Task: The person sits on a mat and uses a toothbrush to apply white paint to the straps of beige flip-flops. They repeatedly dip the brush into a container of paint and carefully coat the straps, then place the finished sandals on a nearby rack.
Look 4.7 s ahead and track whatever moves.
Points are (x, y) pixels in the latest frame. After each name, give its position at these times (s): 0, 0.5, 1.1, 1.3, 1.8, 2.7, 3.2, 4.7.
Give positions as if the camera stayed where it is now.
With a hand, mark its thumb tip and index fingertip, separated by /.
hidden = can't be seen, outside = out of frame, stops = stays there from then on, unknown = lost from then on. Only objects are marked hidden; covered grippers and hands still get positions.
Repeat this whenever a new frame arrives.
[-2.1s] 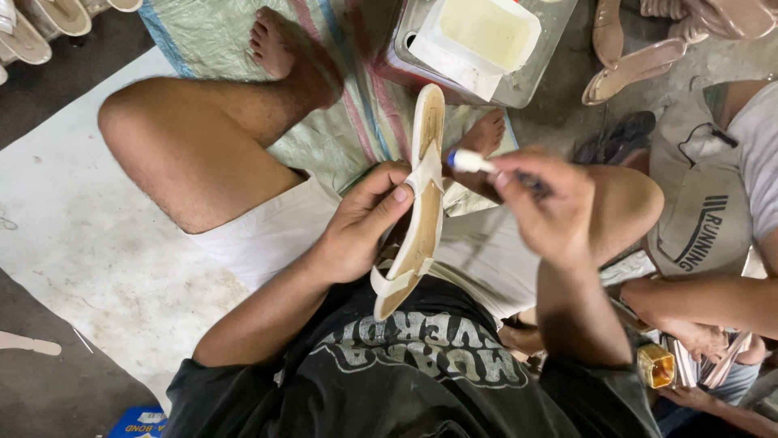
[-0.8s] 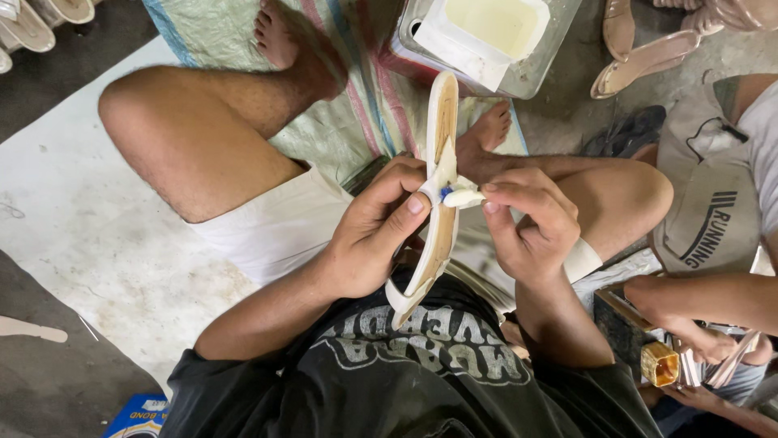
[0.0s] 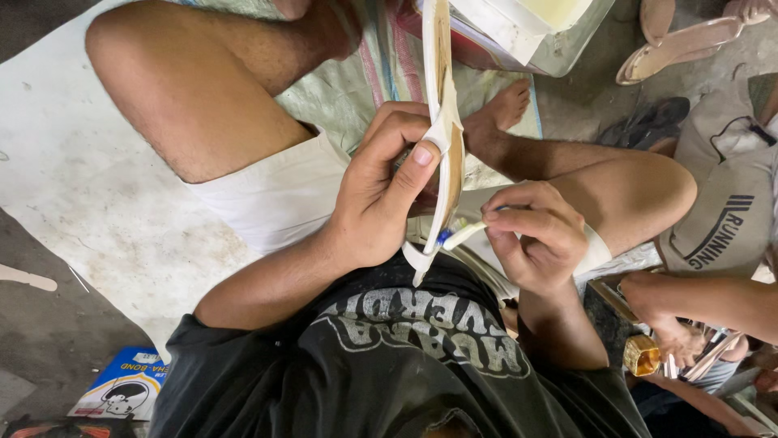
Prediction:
white and blue toothbrush: (477, 227) (466, 236) (513, 130) (469, 209) (525, 131) (672, 117) (659, 130) (582, 148)
beige sandal with white straps: (444, 148) (443, 146) (427, 131) (419, 116) (436, 141) (494, 158) (490, 185) hidden
left hand: (426, 148)/(442, 150) (416, 133)/(436, 131) (389, 93)/(417, 86) (383, 75)/(408, 62) (391, 110)/(419, 92) (443, 222)/(478, 158) (434, 211)/(484, 125) outside
right hand: (484, 225)/(491, 220) (477, 225)/(480, 222) (511, 155)/(510, 142) (493, 203)/(502, 197) (475, 154)/(480, 144) (553, 155)/(597, 140) (544, 179)/(594, 160) (539, 148)/(552, 150)

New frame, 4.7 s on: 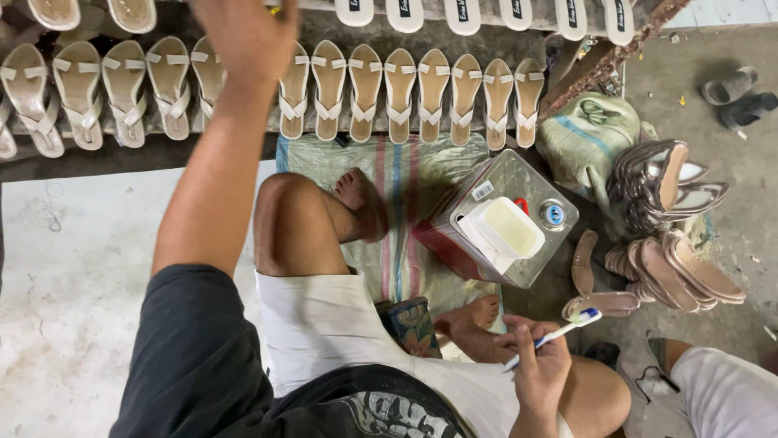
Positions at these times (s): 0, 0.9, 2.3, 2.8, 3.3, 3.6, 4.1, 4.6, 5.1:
white and blue toothbrush: (552, 336) (538, 296) (519, 301) (507, 306) (500, 318) (508, 316) (521, 320) (514, 330) (585, 339)
beige sandal with white straps: (354, 8) (519, 265) (473, 264) (482, 262) (492, 278) (506, 294) (511, 311) (505, 313) (488, 310)
left hand: outside (470, 327)/(470, 345) (474, 309)/(467, 275) (477, 312)/(478, 292) (478, 322)/(478, 285) (488, 344)/(492, 288) (484, 363)/(497, 286) (484, 353)/(498, 280) (473, 296)/(480, 257)
right hand: (523, 328)/(531, 333) (500, 326)/(497, 287) (521, 311)/(526, 297) (510, 314)/(517, 306) (502, 322)/(508, 314) (511, 319)/(519, 313) (527, 319)/(535, 314) (521, 325)/(528, 319) (607, 338)/(582, 329)

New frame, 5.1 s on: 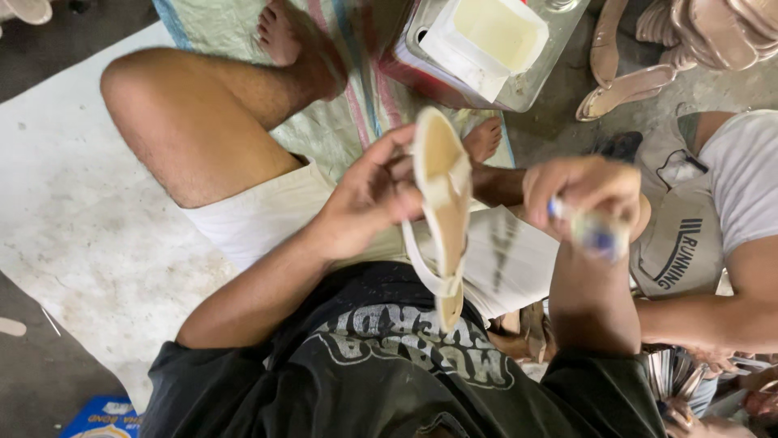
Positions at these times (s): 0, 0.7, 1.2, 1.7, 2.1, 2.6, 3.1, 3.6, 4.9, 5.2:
white and blue toothbrush: (581, 224) (518, 121) (473, 199) (470, 203) (474, 198) (473, 251) (507, 211) (526, 57) (470, 205) (471, 221)
beige sandal with white straps: (442, 213) (411, 214) (435, 218) (431, 219) (433, 219) (424, 195) (410, 131) (396, 146) (432, 161) (424, 155)
left hand: (417, 200)/(429, 129) (386, 160)/(409, 170) (420, 189)/(440, 183) (415, 188)/(433, 182) (420, 191)/(439, 181) (386, 149)/(417, 142) (396, 191)/(421, 142) (383, 157)/(409, 144) (426, 207)/(449, 183) (421, 199)/(443, 176)
right hand: (615, 216)/(577, 211) (525, 125)/(526, 117) (480, 198)/(486, 190) (478, 202)/(483, 194) (484, 198)/(492, 192) (475, 246)/(478, 226) (453, 234)/(447, 207) (539, 69)/(534, 56) (477, 207)/(480, 200) (479, 218)/(485, 214)

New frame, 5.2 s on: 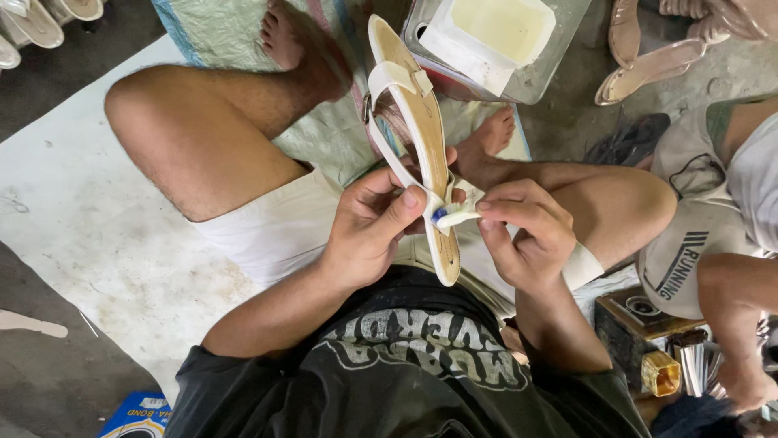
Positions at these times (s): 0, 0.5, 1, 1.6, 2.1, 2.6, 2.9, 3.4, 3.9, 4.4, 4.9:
white and blue toothbrush: (472, 214) (478, 222) (479, 222) (475, 219) (498, 263) (568, 166) (530, 46) (519, 126) (459, 207) (466, 214) (497, 145)
beige sandal with white straps: (416, 148) (404, 142) (379, 129) (389, 132) (412, 146) (445, 133) (421, 144) (406, 149) (425, 152) (438, 170) (433, 209)
left hand: (415, 195)/(439, 169) (412, 194)/(431, 159) (404, 189)/(416, 159) (407, 186)/(422, 158) (397, 157)/(429, 142) (444, 166)/(433, 145) (427, 172)/(397, 133) (412, 169)/(382, 170) (428, 185)/(421, 186) (435, 195)/(421, 153) (419, 213)/(437, 147)
right hand: (480, 211)/(486, 207) (488, 219)/(490, 212) (488, 221)/(489, 213) (484, 217)/(488, 213) (463, 250)/(493, 221) (507, 169)/(521, 161) (540, 59)/(540, 44) (534, 137)/(527, 122) (465, 217)/(465, 204) (471, 220)/(475, 209) (502, 157)/(508, 144)

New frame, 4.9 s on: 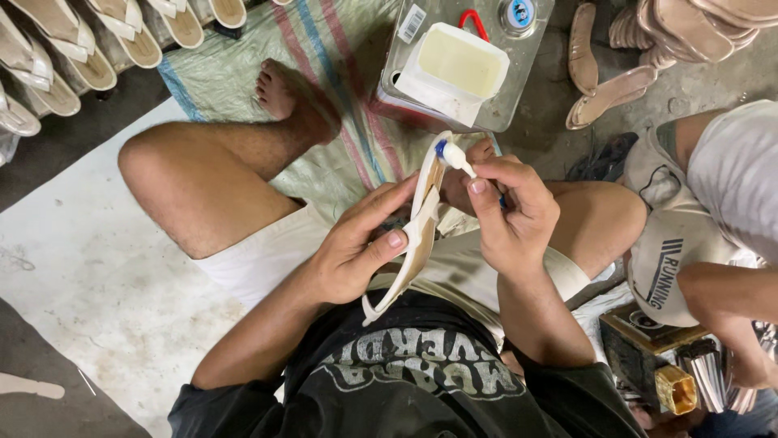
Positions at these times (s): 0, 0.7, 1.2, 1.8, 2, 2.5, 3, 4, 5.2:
white and blue toothbrush: (470, 172) (468, 196) (544, 256) (504, 79) (506, 140) (455, 200) (456, 217) (439, 245) (482, 153)
beige sandal with white straps: (416, 231) (400, 252) (401, 252) (395, 221) (397, 220) (412, 226) (414, 222) (401, 183) (410, 196)
left hand: (403, 236)/(416, 177) (394, 238)/(420, 182) (404, 229)/(435, 188) (381, 198)/(396, 209) (383, 198)/(401, 208) (403, 211)/(420, 221) (400, 212)/(424, 216) (382, 195)/(403, 193) (370, 173)/(397, 173)
right hand: (476, 182)/(480, 171) (482, 190)/(485, 188) (534, 244)/(524, 225) (518, 96)/(510, 89) (516, 147)/(511, 136) (467, 200)/(470, 193) (468, 212)/(469, 206) (446, 240)/(451, 237) (469, 183)/(468, 174)

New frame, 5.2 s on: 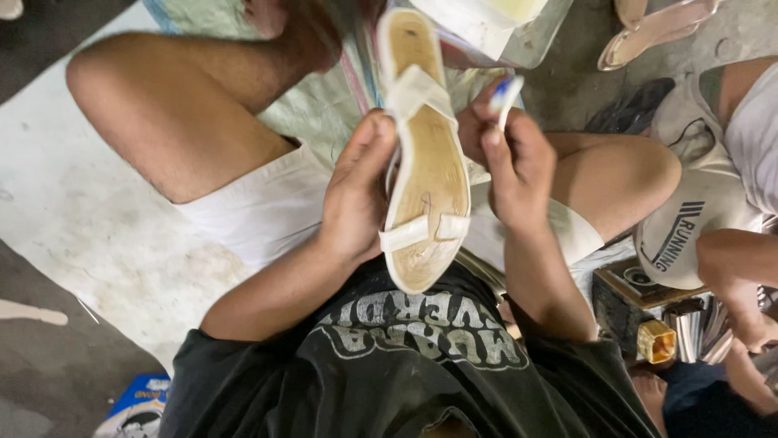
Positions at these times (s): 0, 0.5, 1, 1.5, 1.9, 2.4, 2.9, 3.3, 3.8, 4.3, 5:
white and blue toothbrush: (504, 109) (596, 86) (669, 48) (601, 76) (585, 69) (541, 50) (504, 53) (533, 135) (533, 63) (557, 58) (506, 142)
beige sandal with white straps: (424, 156) (450, 147) (506, 151) hidden hidden hidden hidden hidden hidden hidden hidden
beige sandal with white straps: hidden hidden hidden hidden hidden outside outside (468, 105) (392, 148) (410, 113) (441, 109)
left hand: (381, 125)/(411, 126) (438, 193)/(436, 163) (438, 192)/(465, 92) outside outside outside (400, 118)/(410, 120) (403, 123)/(407, 89) (404, 158)/(374, 92) (441, 157)/(388, 65) (459, 173)/(445, 139)
right hand: (486, 144)/(485, 133) (536, 121)/(525, 116) (547, 138)/(581, 102) (548, 77)/(573, 74) (535, 71)/(561, 69) (502, 65)/(505, 76) (452, 102)/(465, 88) (479, 184)/(501, 160) (545, 78)/(553, 60) (564, 74)/(561, 64) (510, 151)/(516, 136)

